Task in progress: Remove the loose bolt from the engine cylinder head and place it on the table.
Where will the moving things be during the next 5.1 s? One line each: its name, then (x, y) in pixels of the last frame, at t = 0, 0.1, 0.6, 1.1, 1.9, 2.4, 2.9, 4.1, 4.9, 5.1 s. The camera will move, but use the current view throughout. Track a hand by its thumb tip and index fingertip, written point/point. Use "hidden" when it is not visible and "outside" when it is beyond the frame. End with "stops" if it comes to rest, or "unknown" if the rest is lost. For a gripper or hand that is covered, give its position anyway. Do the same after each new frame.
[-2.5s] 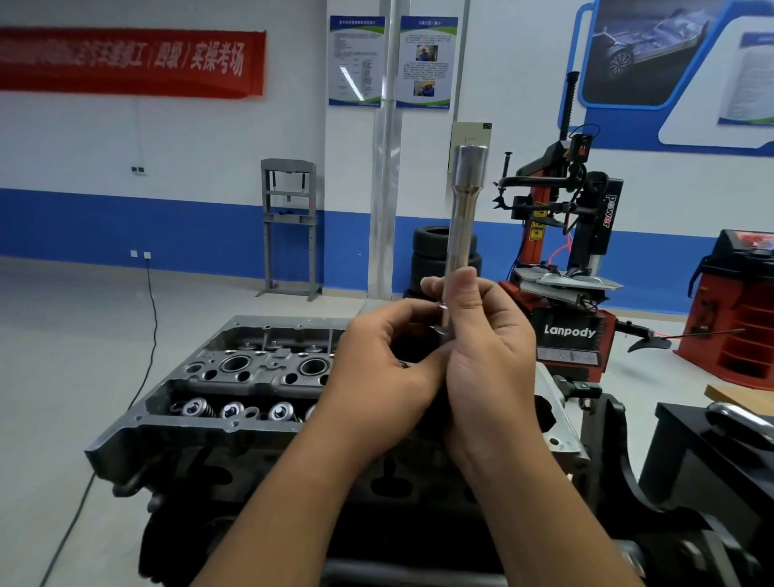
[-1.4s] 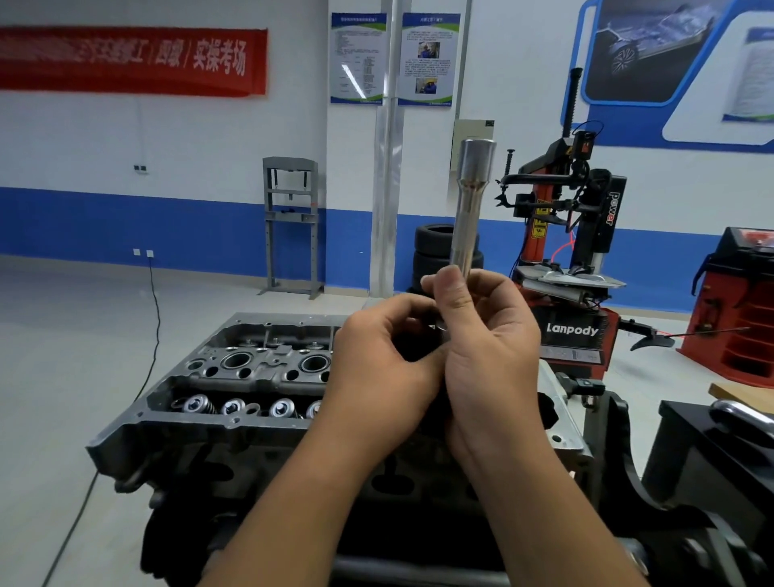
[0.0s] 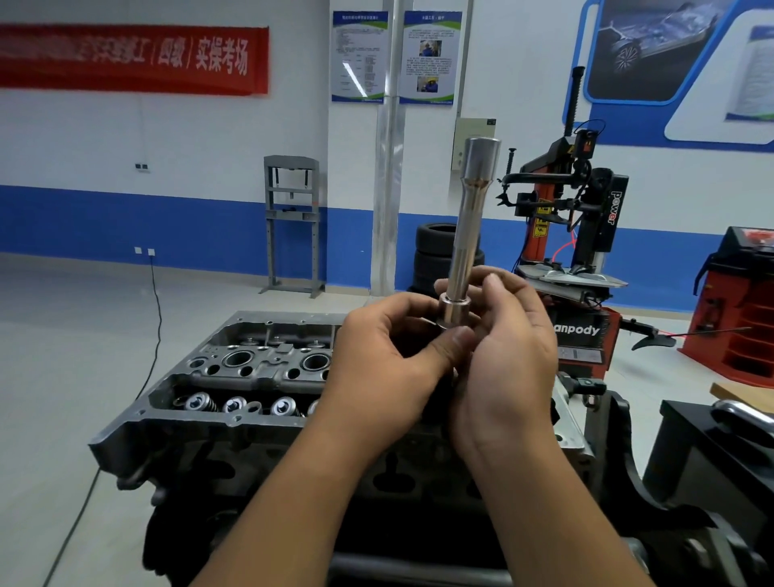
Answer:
chrome socket extension with bit: (464, 244) (466, 245) (456, 246) (462, 245) (454, 244) (436, 243) (451, 244) (453, 243) (439, 244) (442, 244)
left hand: (465, 337)/(464, 314) (472, 339)/(468, 308) (448, 320)/(481, 297) (446, 324)/(452, 284) (457, 326)/(454, 280) (462, 326)/(482, 276) (451, 322)/(460, 280) (454, 322)/(449, 292) (452, 324)/(436, 306) (451, 325)/(446, 302)
right hand: (481, 281)/(469, 276) (475, 309)/(486, 287) (451, 283)/(484, 279) (443, 281)/(464, 252) (462, 269)/(466, 279) (441, 269)/(472, 273) (427, 282)/(463, 277) (442, 278)/(466, 276) (436, 279)/(463, 277) (451, 275)/(466, 275)

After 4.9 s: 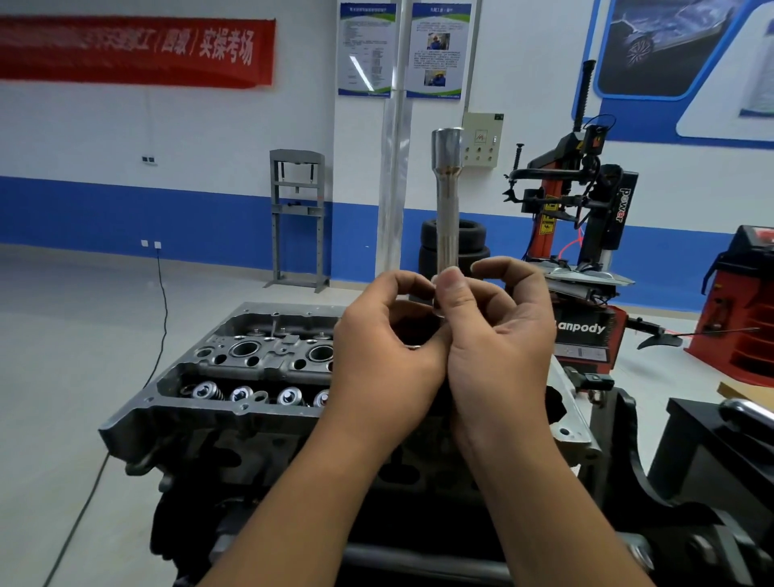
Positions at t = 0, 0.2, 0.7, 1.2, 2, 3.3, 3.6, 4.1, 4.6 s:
chrome socket extension with bit: (447, 235) (450, 235) (460, 235) (455, 234) (460, 234) (468, 232) (464, 233) (475, 234) (480, 233)
left hand: (459, 316)/(443, 298) (458, 317)/(453, 294) (444, 312)/(456, 296) (450, 317)/(463, 297) (453, 322)/(455, 302) (457, 322)/(459, 301) (459, 317)/(467, 299) (464, 328)/(467, 304) (468, 333)/(470, 304)
right hand: (444, 270)/(471, 269) (459, 267)/(474, 267) (445, 269)/(478, 264) (447, 265)/(452, 275) (441, 259)/(437, 279) (451, 258)/(443, 274) (460, 256)/(437, 273) (462, 256)/(450, 272) (459, 258)/(455, 278)

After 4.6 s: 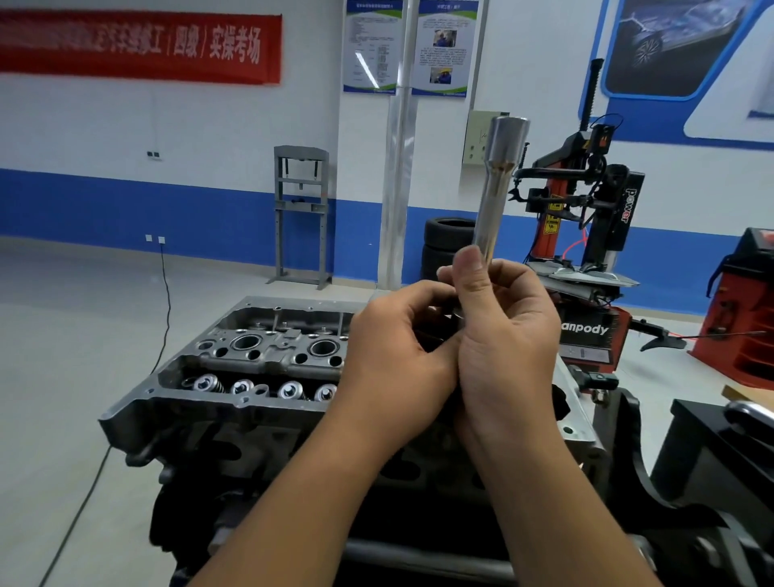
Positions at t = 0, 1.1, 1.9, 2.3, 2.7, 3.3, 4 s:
left hand: (472, 329)/(475, 300) (466, 313)/(483, 296) (459, 308)/(476, 294) (463, 313)/(475, 296) (465, 321)/(474, 295) (460, 313)/(475, 293) (453, 307)/(472, 291)
right hand: (465, 252)/(460, 272) (498, 246)/(445, 274) (483, 248)/(438, 272) (484, 246)/(443, 266) (473, 248)/(450, 266) (480, 247)/(444, 271) (480, 268)/(462, 272)

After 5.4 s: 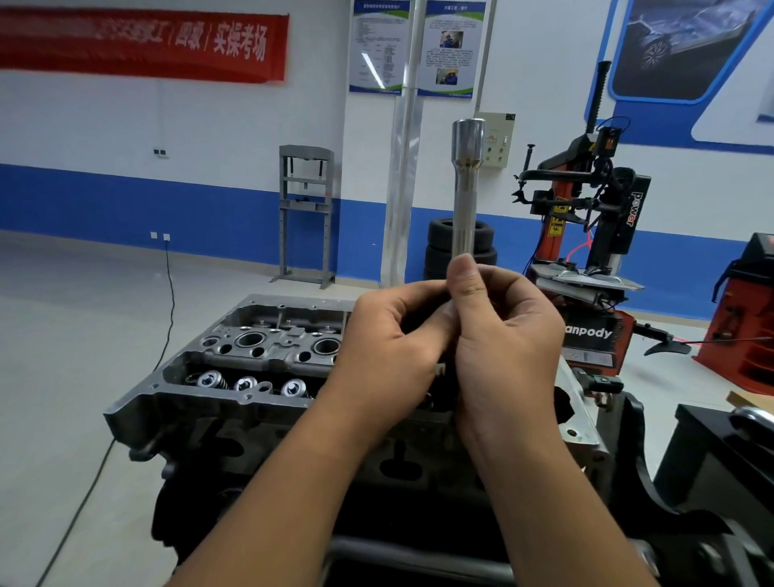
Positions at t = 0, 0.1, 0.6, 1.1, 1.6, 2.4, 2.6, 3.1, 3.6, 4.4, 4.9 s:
chrome socket extension with bit: (464, 228) (472, 227) (480, 226) (474, 226) (481, 227) (478, 227) (475, 227) (481, 227) (476, 228) (483, 227) (474, 227)
left hand: (454, 308)/(475, 289) (449, 305)/(470, 289) (463, 316)/(478, 295) (466, 323)/(464, 303) (467, 348)/(461, 309) (468, 336)/(483, 307) (466, 339)/(474, 306) (462, 319)/(489, 298) (467, 314)/(485, 295) (473, 322)/(469, 310) (469, 317)/(472, 307)
right hand: (457, 255)/(451, 274) (478, 249)/(449, 278) (475, 248)/(447, 263) (448, 253)/(458, 269) (445, 258)/(456, 275) (466, 258)/(461, 269) (468, 257)/(470, 263) (472, 256)/(486, 264) (457, 262)/(485, 269) (463, 255)/(484, 272) (472, 257)/(487, 276)

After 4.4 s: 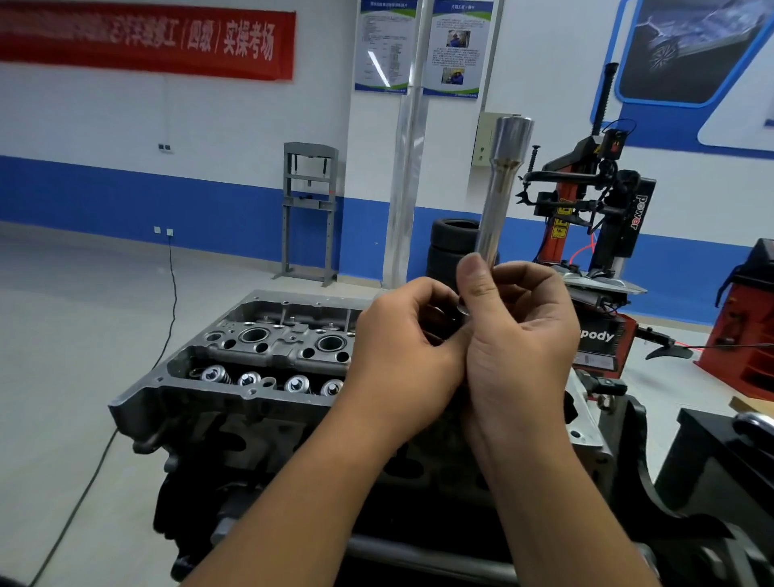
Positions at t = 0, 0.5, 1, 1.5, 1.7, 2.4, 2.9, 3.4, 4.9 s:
left hand: (477, 321)/(474, 310) (474, 316)/(477, 306) (472, 311)/(493, 307) (466, 309)/(495, 304) (472, 321)/(478, 311) (467, 311)/(489, 307) (472, 311)/(481, 308) (470, 314)/(475, 304) (461, 310)/(476, 308)
right hand: (470, 254)/(490, 271) (479, 256)/(493, 276) (488, 253)/(497, 277) (492, 258)/(489, 269) (468, 258)/(492, 270) (486, 251)/(503, 269) (460, 265)/(495, 278) (467, 264)/(497, 271) (468, 262)/(499, 263)

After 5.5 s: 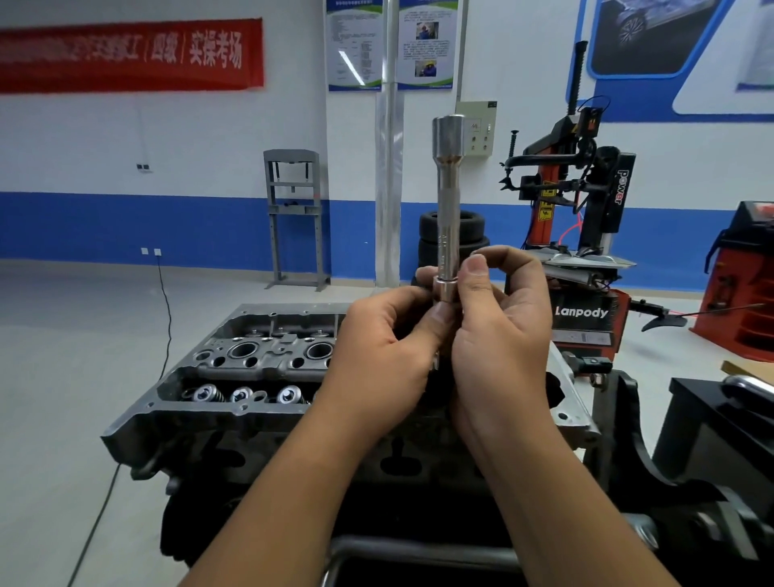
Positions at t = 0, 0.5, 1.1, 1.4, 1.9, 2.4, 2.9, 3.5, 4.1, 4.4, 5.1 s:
chrome socket extension with bit: (449, 225) (450, 224) (448, 224) (448, 224) (449, 223) (444, 225) (434, 226) (463, 224) (465, 220) stops
left hand: (443, 307)/(459, 297) (447, 307)/(461, 297) (443, 305)/(465, 298) (448, 318)/(459, 303) (448, 314)/(468, 296) (446, 308)/(463, 297) (448, 317)/(465, 300) (450, 324)/(470, 297) (451, 328)/(471, 301) (445, 330)/(473, 306) (451, 341)/(455, 305)
right hand: (464, 255)/(469, 261) (452, 255)/(471, 259) (450, 253)/(433, 268) (440, 249)/(442, 268) (445, 245)/(431, 273) (462, 242)/(425, 277) (415, 263)/(433, 273) (459, 249)/(430, 274) (462, 240)/(438, 267) (467, 241)/(427, 276) (451, 238)/(437, 269)

